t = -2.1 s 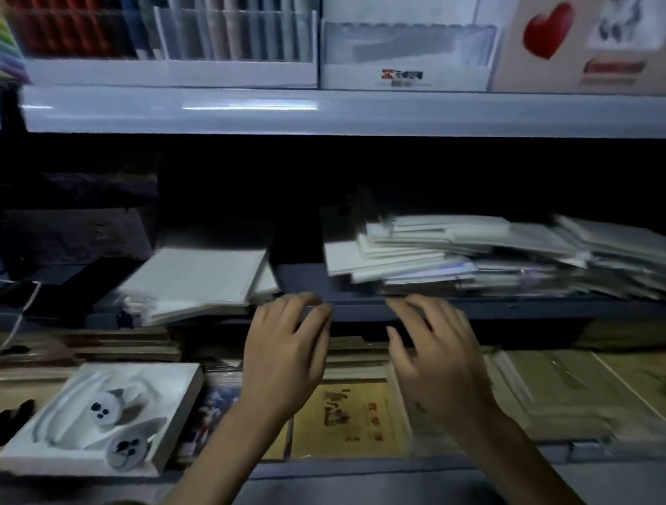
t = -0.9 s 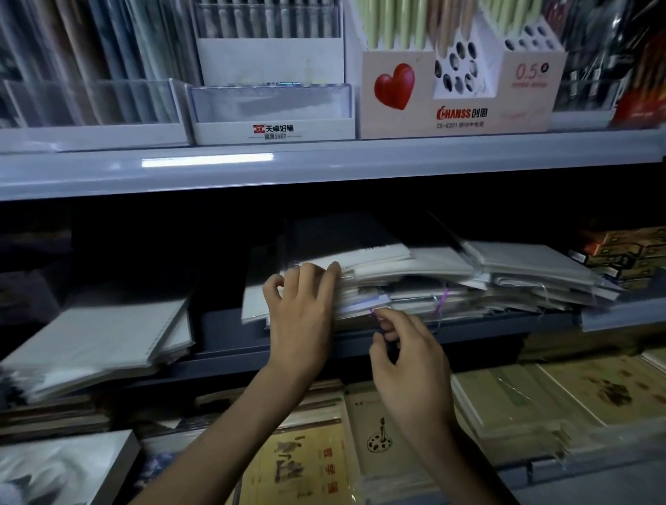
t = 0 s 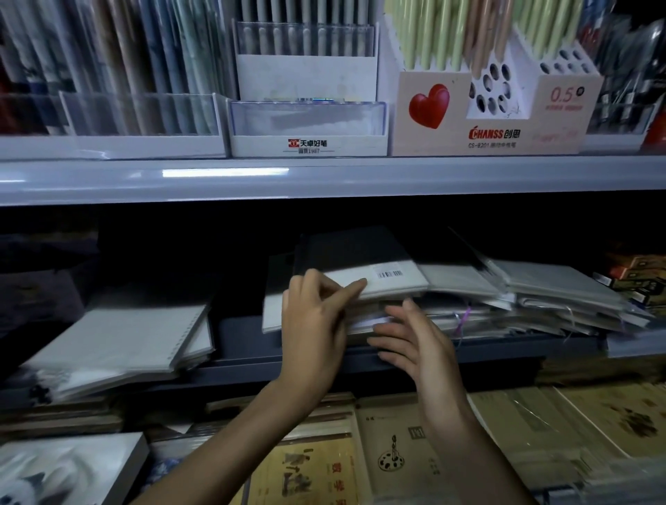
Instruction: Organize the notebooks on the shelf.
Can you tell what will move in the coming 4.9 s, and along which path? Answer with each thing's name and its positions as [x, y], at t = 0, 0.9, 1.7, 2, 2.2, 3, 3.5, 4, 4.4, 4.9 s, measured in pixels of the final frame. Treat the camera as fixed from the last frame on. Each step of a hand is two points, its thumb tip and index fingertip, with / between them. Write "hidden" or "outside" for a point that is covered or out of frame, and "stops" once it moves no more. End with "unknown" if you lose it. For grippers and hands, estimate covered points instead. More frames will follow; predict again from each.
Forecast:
white spiral notebook with barcode label: [359, 262] [279, 329] [125, 321] [133, 326] stops
white spiral notebook: [450, 273] [450, 273] [450, 273] [450, 273] [450, 273] [450, 273] [450, 273] [421, 270] [410, 290] [359, 309]
left hand: [331, 311]/[358, 275] [217, 382]/[231, 375] [54, 349]/[37, 347] [71, 373]/[62, 361] [106, 373]/[99, 357] [190, 399]/[167, 366] [359, 372]/[373, 336] [397, 309]/[413, 292] [394, 336]/[408, 320] [318, 364]/[328, 362]
right hand: [406, 305]/[385, 308] [330, 392]/[332, 332] [175, 325]/[193, 312] [186, 338]/[205, 310] [234, 359]/[232, 321] [336, 394]/[327, 359] [409, 355]/[414, 319] [471, 347]/[475, 328] [488, 324]/[482, 312] [428, 383]/[424, 333]

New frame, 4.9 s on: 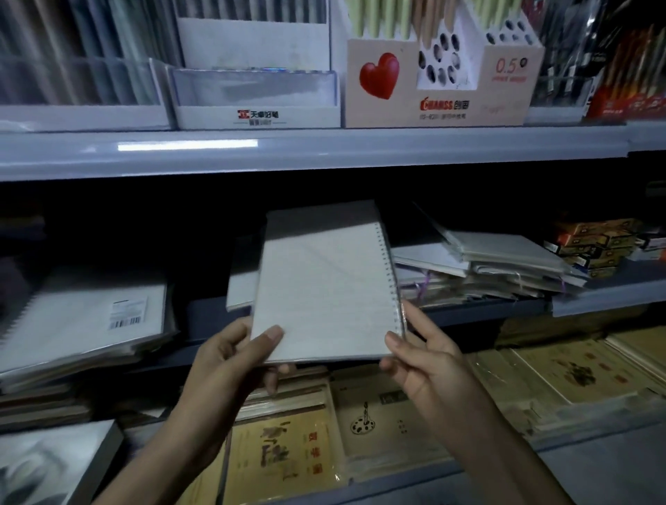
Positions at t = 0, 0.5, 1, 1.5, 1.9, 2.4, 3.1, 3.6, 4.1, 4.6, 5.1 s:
white spiral notebook: [325, 283] [200, 276] [123, 301] [103, 303] stops
white spiral notebook: [502, 248] [502, 248] [502, 248] [502, 248] [502, 248] [502, 248] [490, 252] [491, 280] [440, 317] [325, 317] [153, 311]
left hand: [279, 335]/[290, 333] [84, 346]/[89, 321] outside [98, 367]/[90, 357] [242, 375]/[239, 346] [433, 325]/[441, 296] [476, 286]/[492, 263] [507, 337]/[516, 307] [360, 369]/[376, 369] [247, 427]/[247, 423] [56, 363]/[49, 375]
right hand: [384, 346]/[383, 300] [220, 331]/[228, 289] [100, 317]/[121, 323] [151, 337]/[171, 296] [321, 335]/[329, 300] [467, 309]/[483, 289] [518, 321]/[520, 312] [580, 326]/[566, 319] [511, 403]/[501, 354] [392, 405]/[384, 346] [204, 343]/[204, 311]

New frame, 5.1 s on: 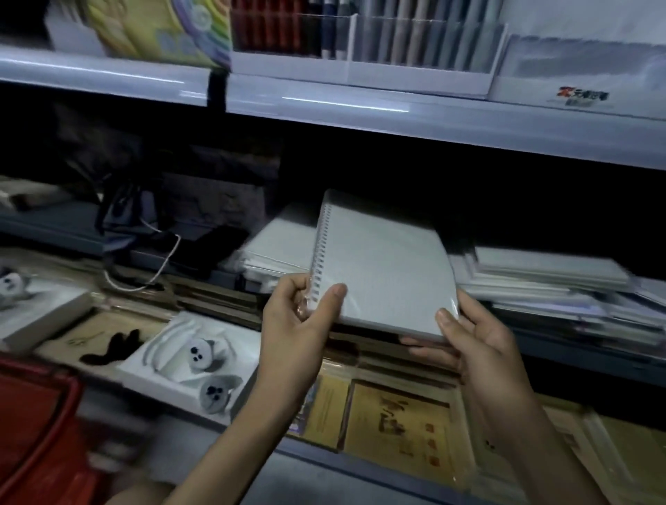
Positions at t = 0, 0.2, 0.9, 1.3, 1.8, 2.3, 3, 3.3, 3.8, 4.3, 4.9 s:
white spiral notebook: [383, 267] [334, 235] [307, 240] [307, 240] [307, 240] [307, 240] [307, 240] [307, 240] [307, 240] hidden hidden
white spiral notebook: [546, 262] [546, 262] [546, 262] [546, 262] [546, 262] [548, 258] [551, 318] [487, 307] [360, 225] [306, 231] [289, 233]
left hand: [337, 287]/[324, 293] [291, 244]/[279, 254] [283, 276]/[276, 274] [409, 324]/[398, 294] [555, 328]/[564, 278] [535, 316]/[558, 290] [537, 385]/[527, 323] [439, 341]/[444, 334] [295, 252]/[298, 233] [243, 230]/[240, 233] [271, 292]/[266, 297]
right hand: [440, 312]/[437, 282] [395, 259]/[391, 240] [366, 266]/[383, 243] [478, 358]/[499, 322] [591, 364]/[617, 334] [629, 351]/[624, 339] [611, 384]/[615, 346] [559, 386]/[549, 339] [409, 262]/[409, 238] [324, 240]/[350, 248] [375, 284]/[404, 252]

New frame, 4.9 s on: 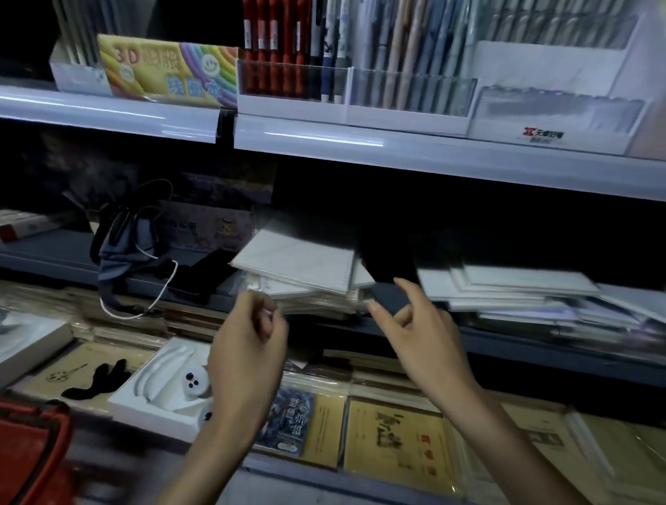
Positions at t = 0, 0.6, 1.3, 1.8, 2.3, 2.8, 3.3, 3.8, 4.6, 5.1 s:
white spiral notebook: [526, 273] [526, 273] [526, 273] [520, 277] [539, 322] [498, 312] [365, 252] [308, 250] [273, 250] [273, 250]
left hand: [279, 313]/[275, 318] [488, 367]/[482, 363] [518, 325]/[522, 282] [502, 314]/[522, 295] [526, 381]/[556, 354] [444, 350]/[447, 341] [307, 273]/[311, 259] [245, 248]/[239, 249] [413, 349]/[412, 326] [484, 336]/[502, 301]
right hand: [375, 301]/[399, 271] [510, 367]/[526, 336] [592, 365]/[612, 339] [598, 381]/[608, 355] [614, 370]/[595, 349] [567, 391]/[558, 347] [408, 301]/[408, 276] [333, 257]/[347, 273] [474, 345]/[488, 309] [543, 366]/[554, 344]

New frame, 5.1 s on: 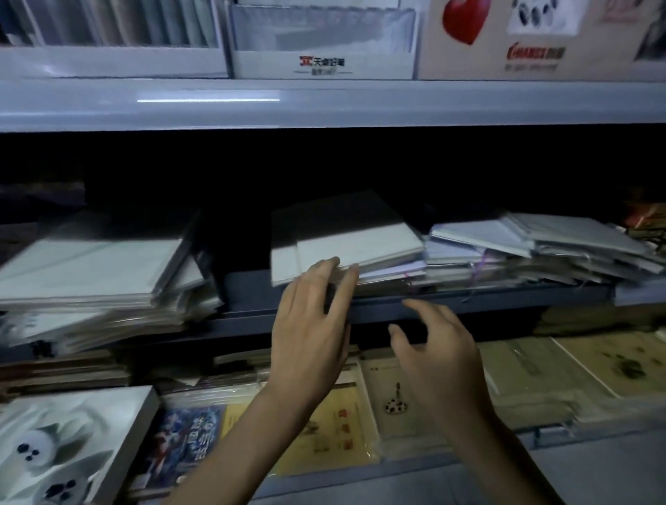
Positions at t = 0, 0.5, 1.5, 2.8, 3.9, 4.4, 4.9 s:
white spiral notebook: [354, 235] [352, 236] [385, 286] [124, 239] [106, 254] stops
white spiral notebook with yellow sticker: hidden hidden [312, 246] [312, 246] [312, 246] [312, 246] [332, 245]
left hand: [334, 308]/[344, 265] [337, 295]/[356, 253] [311, 342]/[285, 283] outside/[0, 312] [202, 339]/[195, 374] [360, 316]/[363, 279] [351, 298]/[352, 257]
right hand: [394, 323]/[406, 296] [416, 325]/[418, 303] [434, 334]/[429, 300] [165, 242]/[171, 227] [271, 323]/[276, 274] [415, 318]/[421, 286] [424, 344]/[426, 311]

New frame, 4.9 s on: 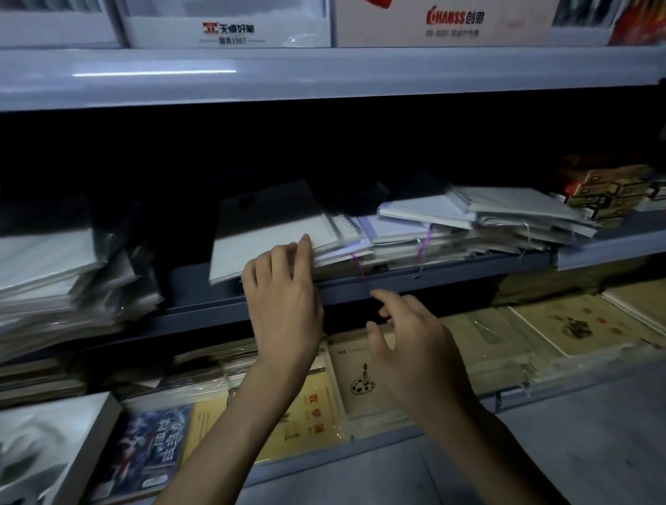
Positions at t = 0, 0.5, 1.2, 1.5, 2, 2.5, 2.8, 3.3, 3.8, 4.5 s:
white spiral notebook with yellow sticker: [273, 229] [286, 261] [300, 274] [288, 279] [168, 255] [12, 235] [25, 246] stops
left hand: [299, 282]/[296, 240] [322, 305]/[326, 278] [217, 316]/[206, 297] [220, 337]/[239, 328] [14, 325]/[34, 312] outside outside outside [239, 291]/[246, 291] [297, 290]/[308, 245]
right hand: [370, 321]/[372, 289] [381, 272]/[359, 282] [357, 314]/[351, 287] [346, 322]/[342, 291] [220, 316]/[217, 281] [0, 237]/[40, 266] outside/[59, 245] [169, 282]/[195, 258] [311, 293]/[324, 269] [348, 294]/[352, 276]

